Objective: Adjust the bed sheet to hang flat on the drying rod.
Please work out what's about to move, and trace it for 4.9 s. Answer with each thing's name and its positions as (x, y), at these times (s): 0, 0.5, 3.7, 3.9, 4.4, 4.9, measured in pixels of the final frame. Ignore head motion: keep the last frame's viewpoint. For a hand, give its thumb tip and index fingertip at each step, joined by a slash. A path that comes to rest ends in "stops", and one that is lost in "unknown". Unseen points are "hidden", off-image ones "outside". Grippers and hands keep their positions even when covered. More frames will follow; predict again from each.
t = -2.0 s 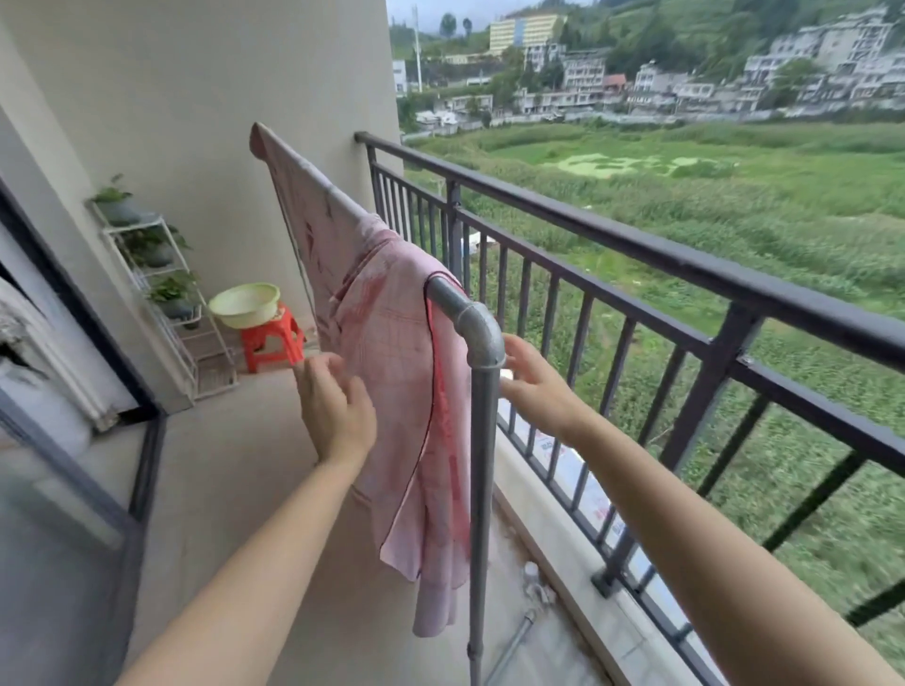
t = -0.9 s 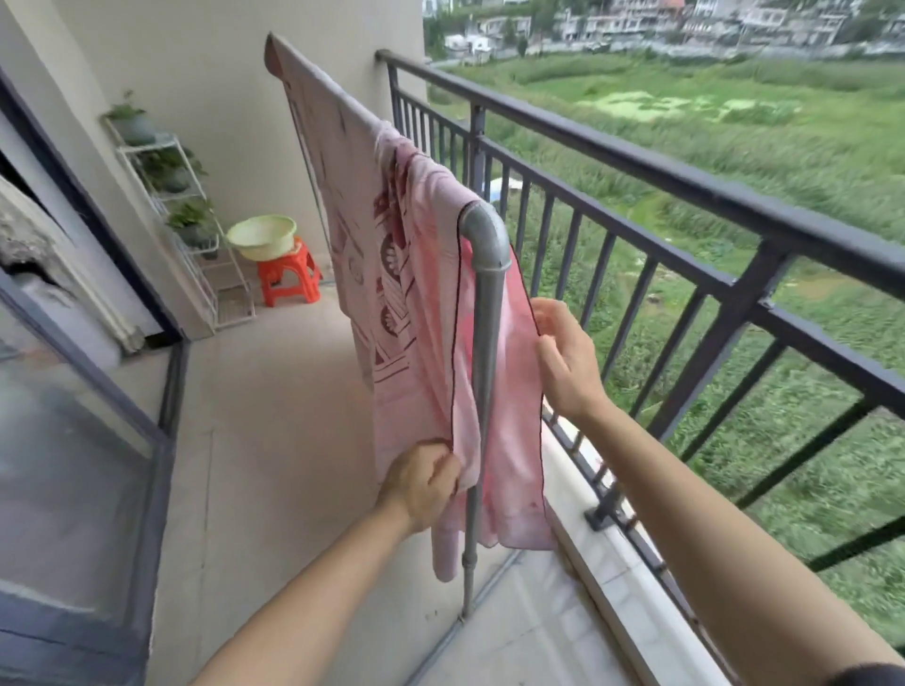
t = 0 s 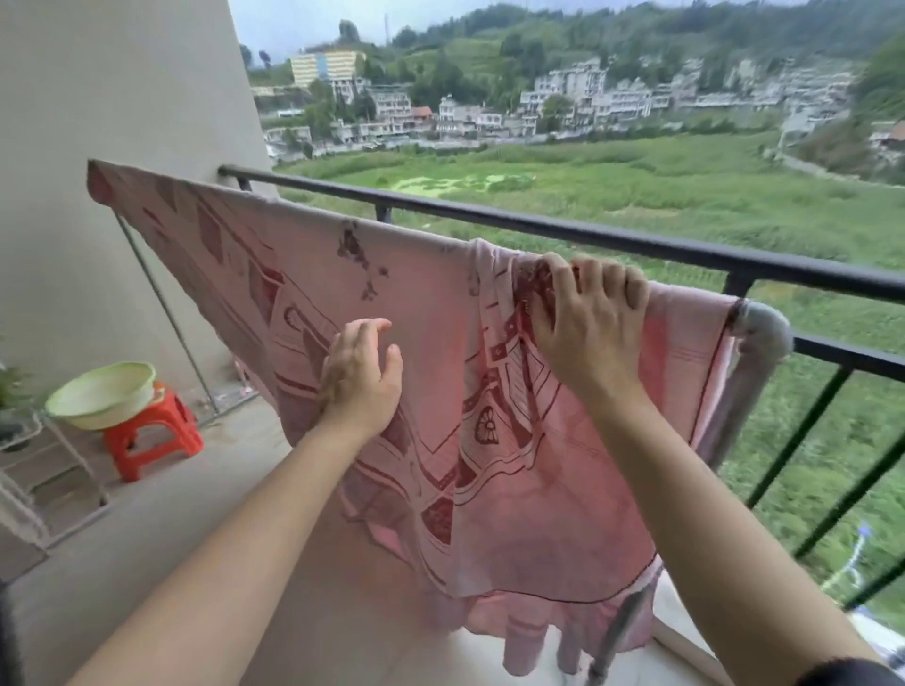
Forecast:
pink patterned bed sheet: (431, 382) (460, 369) (442, 400) (400, 382) (393, 369) (300, 326)
left hand: (391, 344)/(385, 324) (496, 268)/(493, 238) (612, 207)/(631, 203) (618, 271)/(645, 249) (441, 262)/(442, 241) (270, 238)/(275, 206)
right hand: (543, 292)/(563, 263) (680, 384)/(751, 402) (709, 621)/(744, 631) (684, 439)/(676, 450) (737, 423)/(769, 430) (373, 238)/(397, 218)

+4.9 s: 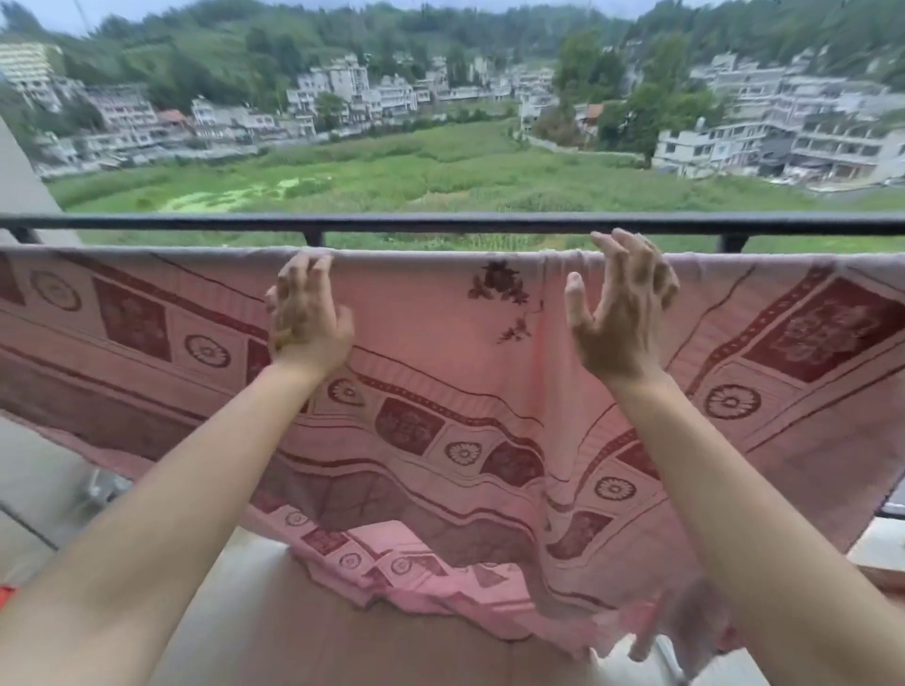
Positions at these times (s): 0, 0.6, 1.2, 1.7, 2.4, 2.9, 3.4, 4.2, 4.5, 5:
pink patterned bed sheet: (452, 417) (210, 362) (210, 362) (5, 331) outside outside outside outside outside outside
left hand: (335, 308)/(330, 259) outside outside outside outside outside outside outside outside outside
right hand: (577, 274)/(597, 242) (121, 354)/(122, 304) outside outside outside outside outside outside outside outside

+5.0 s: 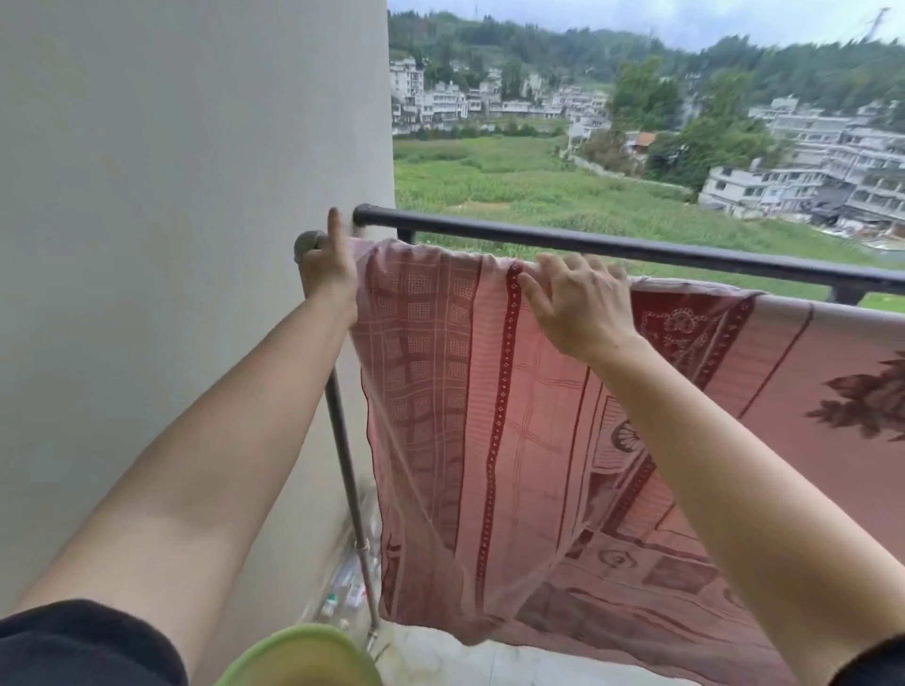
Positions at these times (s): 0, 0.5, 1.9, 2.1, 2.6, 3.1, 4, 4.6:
pink patterned bed sheet: (608, 453) (571, 445) (559, 452) (601, 457) (601, 457) (601, 457) (601, 457) outside
left hand: (334, 208)/(344, 244) (268, 236)/(277, 261) (280, 241)/(271, 230) (356, 203)/(346, 200) (473, 260)/(456, 265) (782, 311)/(719, 284) outside outside
right hand: (525, 271)/(543, 264) (480, 307)/(494, 258) (521, 322)/(545, 258) (527, 313)/(550, 258) (790, 371)/(858, 294) outside outside outside

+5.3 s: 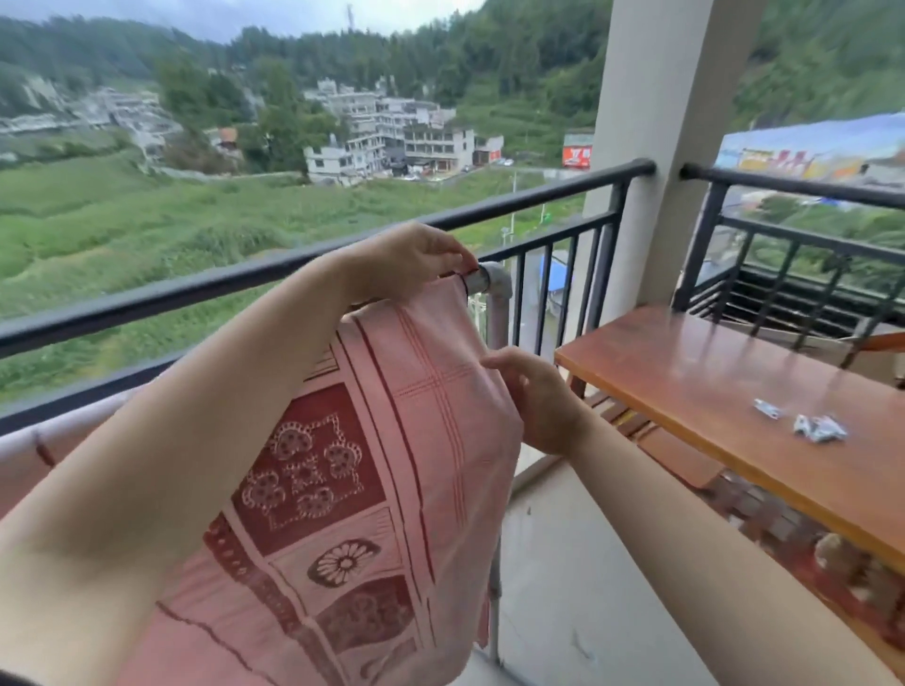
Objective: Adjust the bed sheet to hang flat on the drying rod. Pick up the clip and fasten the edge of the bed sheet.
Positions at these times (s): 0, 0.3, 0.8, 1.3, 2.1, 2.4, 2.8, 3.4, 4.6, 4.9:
pink patterned bed sheet: (361, 488) (371, 442) (489, 385) (480, 402) (708, 324) stops
pale gray clothes clip: (766, 409) (766, 409) (766, 409) (766, 409) (766, 409) (766, 409) (766, 409) (759, 404) (565, 352) (559, 347)
left hand: (463, 263)/(484, 267) (438, 284)/(450, 292) (474, 205)/(481, 209) (515, 252)/(503, 264) (689, 332)/(670, 314) (747, 370)/(725, 344) (739, 368)/(720, 353) (699, 398)/(684, 395) (589, 410)/(563, 382) (530, 341)/(510, 310)
right hand: (473, 359)/(448, 384) (463, 365)/(437, 363) (542, 267)/(552, 270) (540, 282)/(516, 290) (764, 385)/(766, 366) (856, 411)/(868, 391) (811, 395)/(818, 386) (767, 407)/(768, 406) (585, 359)/(566, 351) (576, 350)/(557, 340)

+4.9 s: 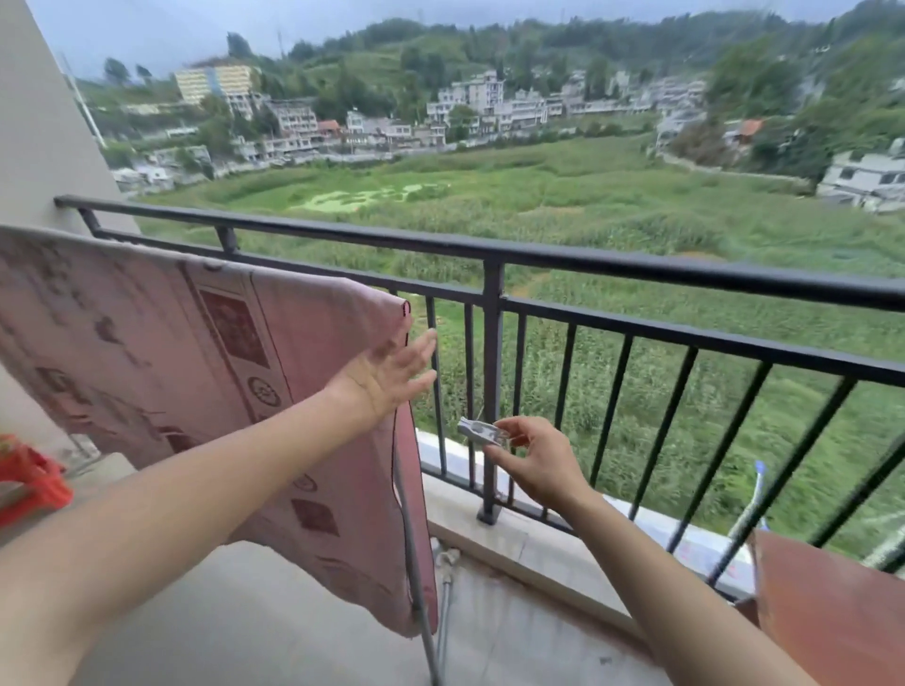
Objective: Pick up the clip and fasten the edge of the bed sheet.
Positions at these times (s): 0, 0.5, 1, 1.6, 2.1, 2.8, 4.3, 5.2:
pink patterned bed sheet: (233, 375) (276, 446) (280, 444) (507, 617) (507, 617) (507, 617) (308, 370) (302, 370)
pale gray clothes clip: (482, 431) (440, 399) (403, 380) stops
pale gray clothes clip: hidden hidden hidden hidden hidden outside (472, 537) (427, 519)
left hand: (406, 384)/(431, 351) (397, 353)/(395, 350) (397, 346)/(402, 354) (628, 416)/(617, 385) outside outside (416, 490)/(422, 484) (427, 494)/(429, 485)
right hand: (487, 449)/(495, 427) (445, 415)/(458, 400) (408, 390)/(422, 374) (682, 517)/(703, 488) outside outside (467, 550)/(477, 539) (421, 534)/(439, 508)

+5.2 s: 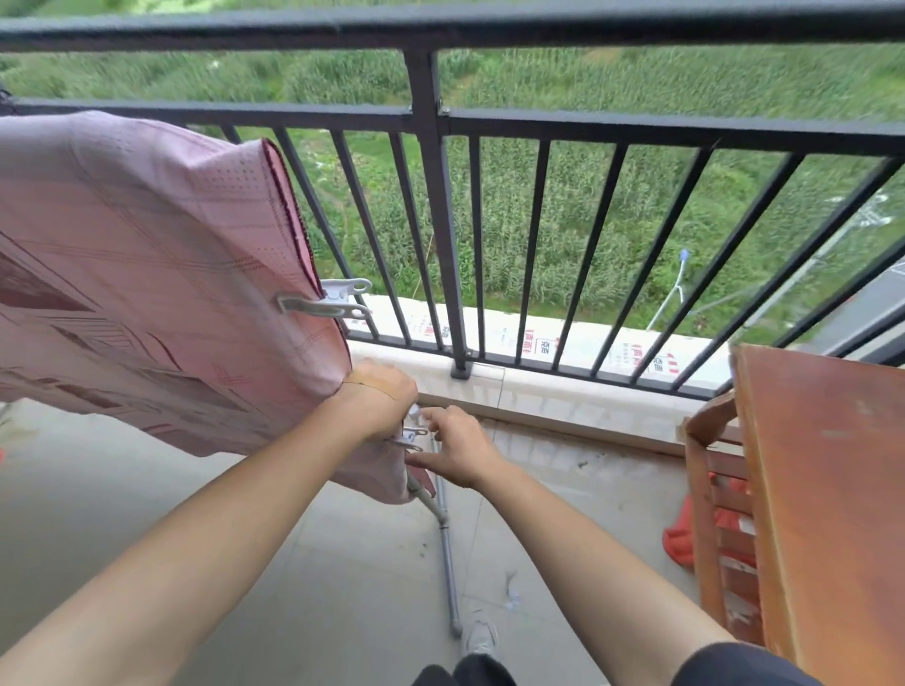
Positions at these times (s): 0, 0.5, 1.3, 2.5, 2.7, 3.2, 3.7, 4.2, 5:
pink patterned bed sheet: (170, 290) (226, 239) stops
pale gray clothes clip: outside outside outside (314, 498) (125, 510) outside outside outside outside
left hand: (402, 415)/(402, 401) (580, 423)/(574, 385) outside (218, 586)/(195, 551) (22, 604)/outside outside outside outside outside
right hand: (406, 459)/(420, 419) (628, 479)/(648, 447) outside (300, 510)/(314, 504) (93, 526)/(116, 524) outside outside outside outside

